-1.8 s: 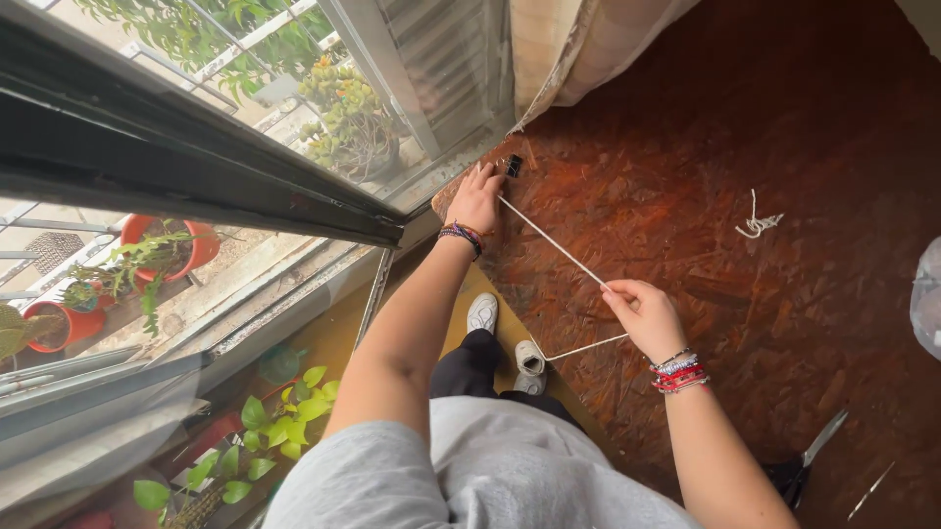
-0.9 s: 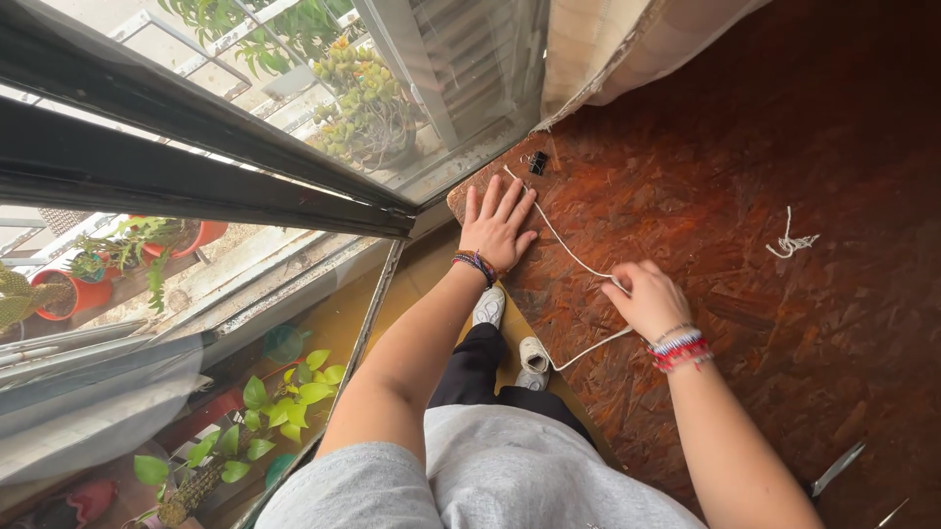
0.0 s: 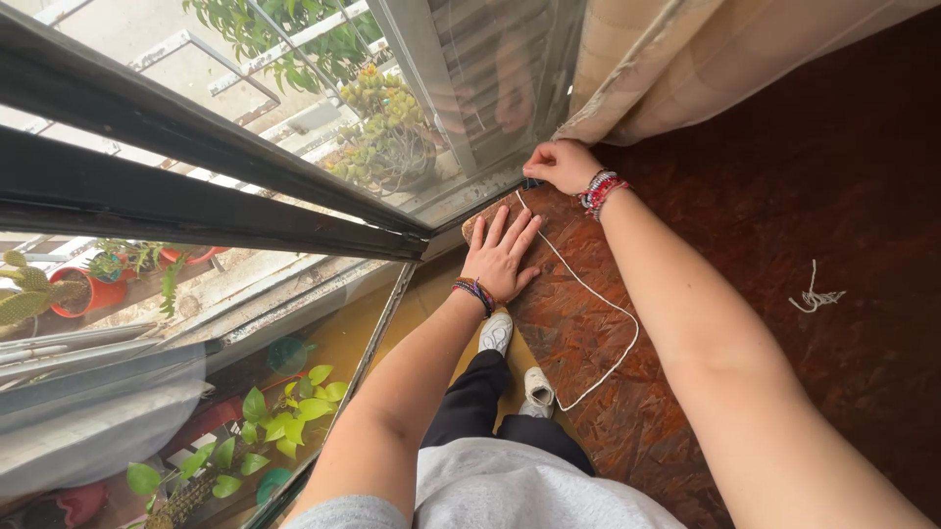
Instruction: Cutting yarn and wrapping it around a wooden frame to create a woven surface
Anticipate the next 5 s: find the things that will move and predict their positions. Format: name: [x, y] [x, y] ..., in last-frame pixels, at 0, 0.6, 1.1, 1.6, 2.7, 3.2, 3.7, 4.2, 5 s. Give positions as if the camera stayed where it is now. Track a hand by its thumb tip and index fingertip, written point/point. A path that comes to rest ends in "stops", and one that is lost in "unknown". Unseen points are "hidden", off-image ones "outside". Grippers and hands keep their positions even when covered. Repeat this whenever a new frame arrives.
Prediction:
black binder clip: [532, 181] [516, 181] [516, 184] [518, 185] [521, 200] stops
white yarn strand: [615, 306] [596, 294] [593, 292] [589, 289] [581, 281] [575, 298] [646, 405] [680, 475] [637, 462]
right hand: [523, 173]/[525, 168] [510, 170]/[505, 158] [506, 176]/[499, 167] [506, 178]/[501, 170] [572, 244]/[579, 223] [588, 322]/[579, 320] [700, 487]/[685, 480] outside outside

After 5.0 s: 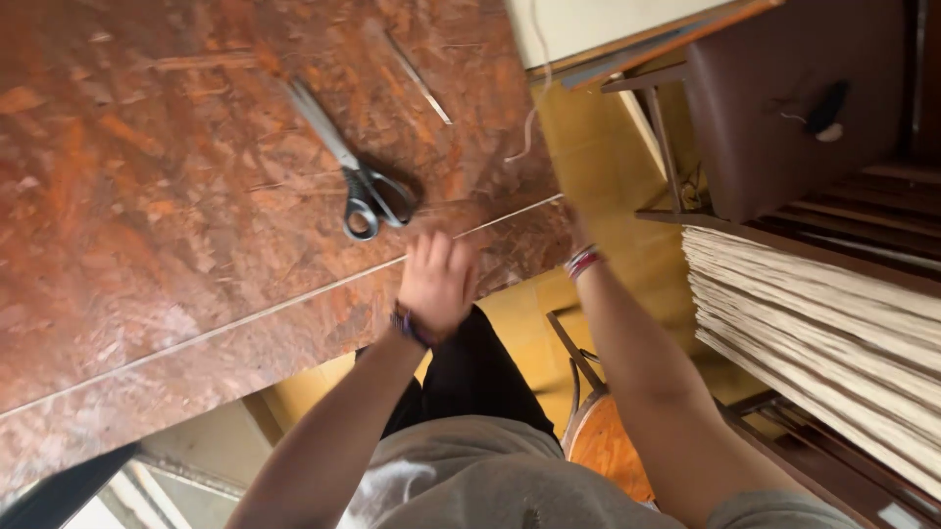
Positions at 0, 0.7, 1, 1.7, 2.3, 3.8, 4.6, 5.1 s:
white yarn strand: [346, 281] [292, 287] [293, 276] [241, 313] [160, 368] [338, 286] [272, 299] [266, 288]
left hand: [478, 262]/[464, 253] [295, 372]/[314, 370] [132, 414]/[142, 414] outside [240, 417]/[256, 410] [489, 382]/[482, 345] [258, 401]/[254, 394] [40, 462]/[51, 452]
right hand: [543, 213]/[544, 210] [347, 404]/[348, 378] [289, 429]/[286, 417] [247, 481]/[248, 470] [164, 434]/[167, 426] [598, 197]/[588, 202] [415, 394]/[403, 375] outside

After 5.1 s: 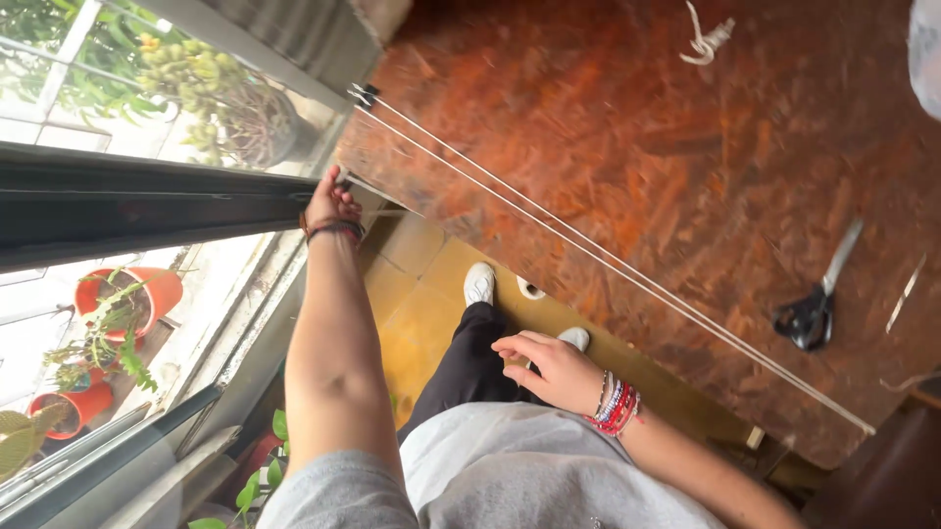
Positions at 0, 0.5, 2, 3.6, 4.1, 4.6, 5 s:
white yarn strand: [588, 247] [581, 249] [667, 314] [591, 288] [588, 281] [568, 265] [590, 250]
left hand: [333, 168]/[339, 169] [369, 129]/[372, 128] [588, 346]/[596, 361] [652, 438]/[659, 439] [723, 474]/[723, 461] [606, 364]/[615, 369] [412, 241]/[421, 240]
right hand: [506, 369]/[495, 350] [466, 337]/[457, 326] [867, 452]/[856, 465] [814, 453]/[806, 435] [706, 390]/[703, 385] [549, 404]/[560, 379] [558, 398]/[551, 385]

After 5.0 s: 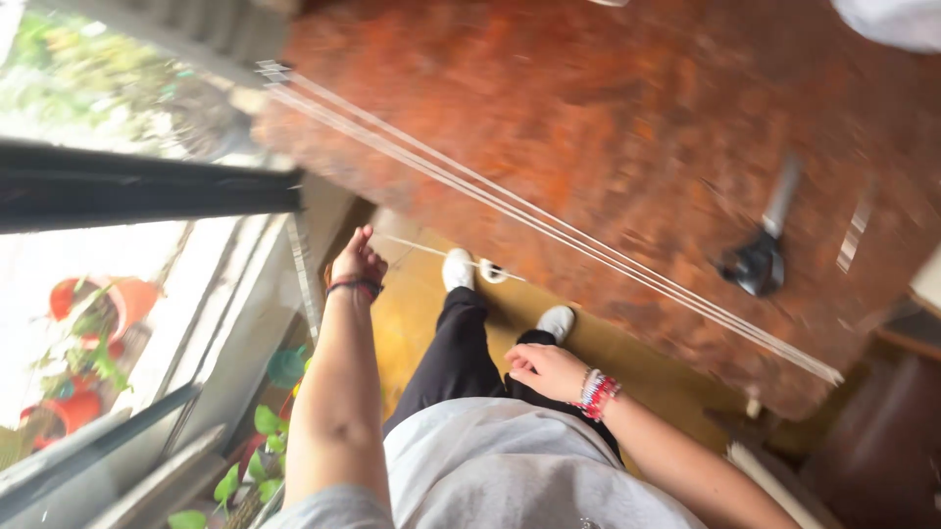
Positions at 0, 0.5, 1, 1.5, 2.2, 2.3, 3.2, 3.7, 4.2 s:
white yarn strand: [544, 223] [542, 220] [513, 216] [498, 209] [558, 240] [567, 247] [565, 261] [525, 242] [553, 230]
left hand: [362, 228]/[372, 227] [280, 113]/[285, 114] [289, 110]/[297, 125] [473, 262]/[489, 272] [539, 335]/[548, 349] [550, 334]/[558, 352] [617, 388]/[625, 356] [518, 316]/[526, 317] [275, 160]/[290, 162]
right hand: [513, 372]/[508, 360] [419, 362]/[421, 355] [416, 356]/[421, 352] [493, 245]/[484, 237] [759, 349]/[740, 360] [792, 366]/[771, 383] [695, 362]/[690, 358] [527, 380]/[541, 333] [457, 361]/[449, 350]

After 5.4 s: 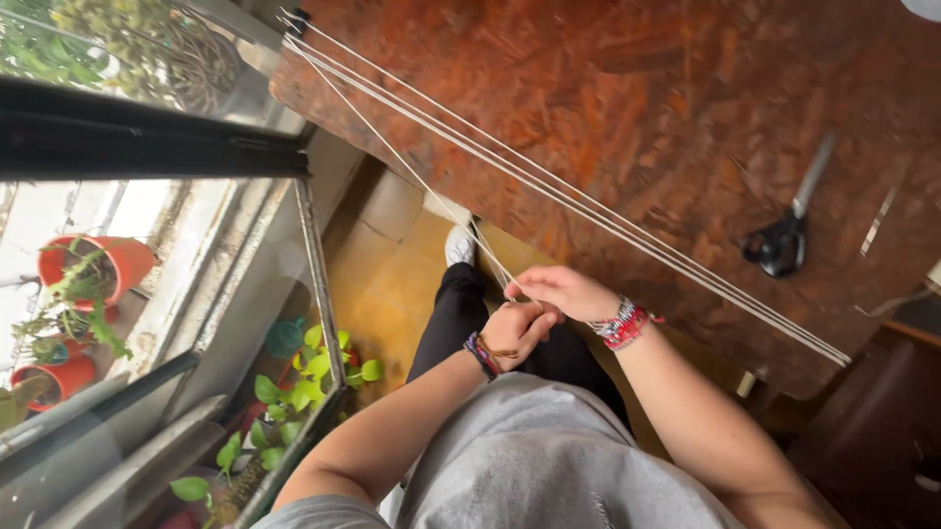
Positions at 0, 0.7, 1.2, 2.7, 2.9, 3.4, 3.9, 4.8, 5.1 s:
white yarn strand: [551, 187] [584, 224] [581, 207] [555, 234] [535, 203] [575, 213] [549, 195] [555, 202] [561, 210]
left hand: [554, 312]/[547, 328] [328, 288]/[361, 273] [435, 289]/[435, 291] [665, 359]/[654, 351] [527, 280]/[536, 277] [350, 247]/[346, 244] [276, 61]/[291, 63] [523, 306]/[518, 338] [356, 255]/[365, 269]
right hand: [524, 283]/[511, 281] [636, 276]/[619, 280] [688, 276]/[681, 291] [615, 350]/[615, 346] [583, 357]/[588, 335] [476, 306]/[471, 298] [415, 262]/[412, 264] [579, 284]/[579, 323] [619, 305]/[600, 308]

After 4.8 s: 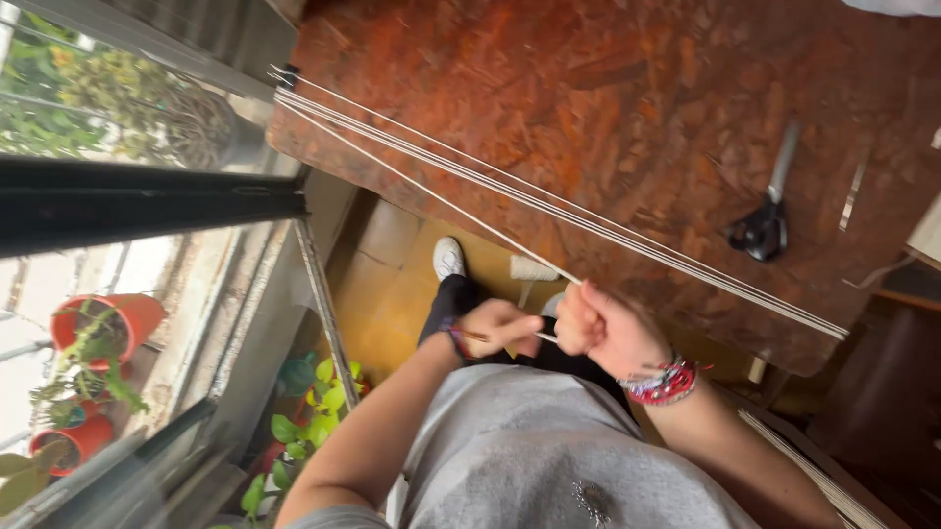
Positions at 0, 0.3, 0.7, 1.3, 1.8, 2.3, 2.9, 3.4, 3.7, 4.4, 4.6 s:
white yarn strand: [551, 209] [558, 216] [585, 219] [599, 230] [592, 239] [586, 240] [538, 230] [580, 206] [645, 192] [547, 268] [545, 273]
white yarn spool: [534, 269] [534, 269] [534, 269] [534, 269] [534, 269] [534, 269] [534, 269] [534, 269] [534, 269] [466, 331] [467, 319]
left hand: [532, 311]/[530, 342] [366, 280]/[376, 292] [446, 259]/[441, 295] [675, 375]/[687, 357] [704, 403]/[711, 382] [811, 342]/[805, 339] [674, 331]/[671, 329] [502, 327]/[483, 297] [509, 310]/[507, 302] [519, 331]/[520, 323] [509, 311]/[511, 306]
right hand: [583, 283]/[588, 319] [624, 299]/[606, 303] [742, 269]/[730, 277] [810, 337]/[811, 336] [787, 339]/[783, 337] [715, 343]/[709, 348] [670, 338]/[658, 356] [610, 294]/[602, 308] [553, 267]/[545, 277] [539, 265]/[534, 274] [541, 269]/[536, 279]

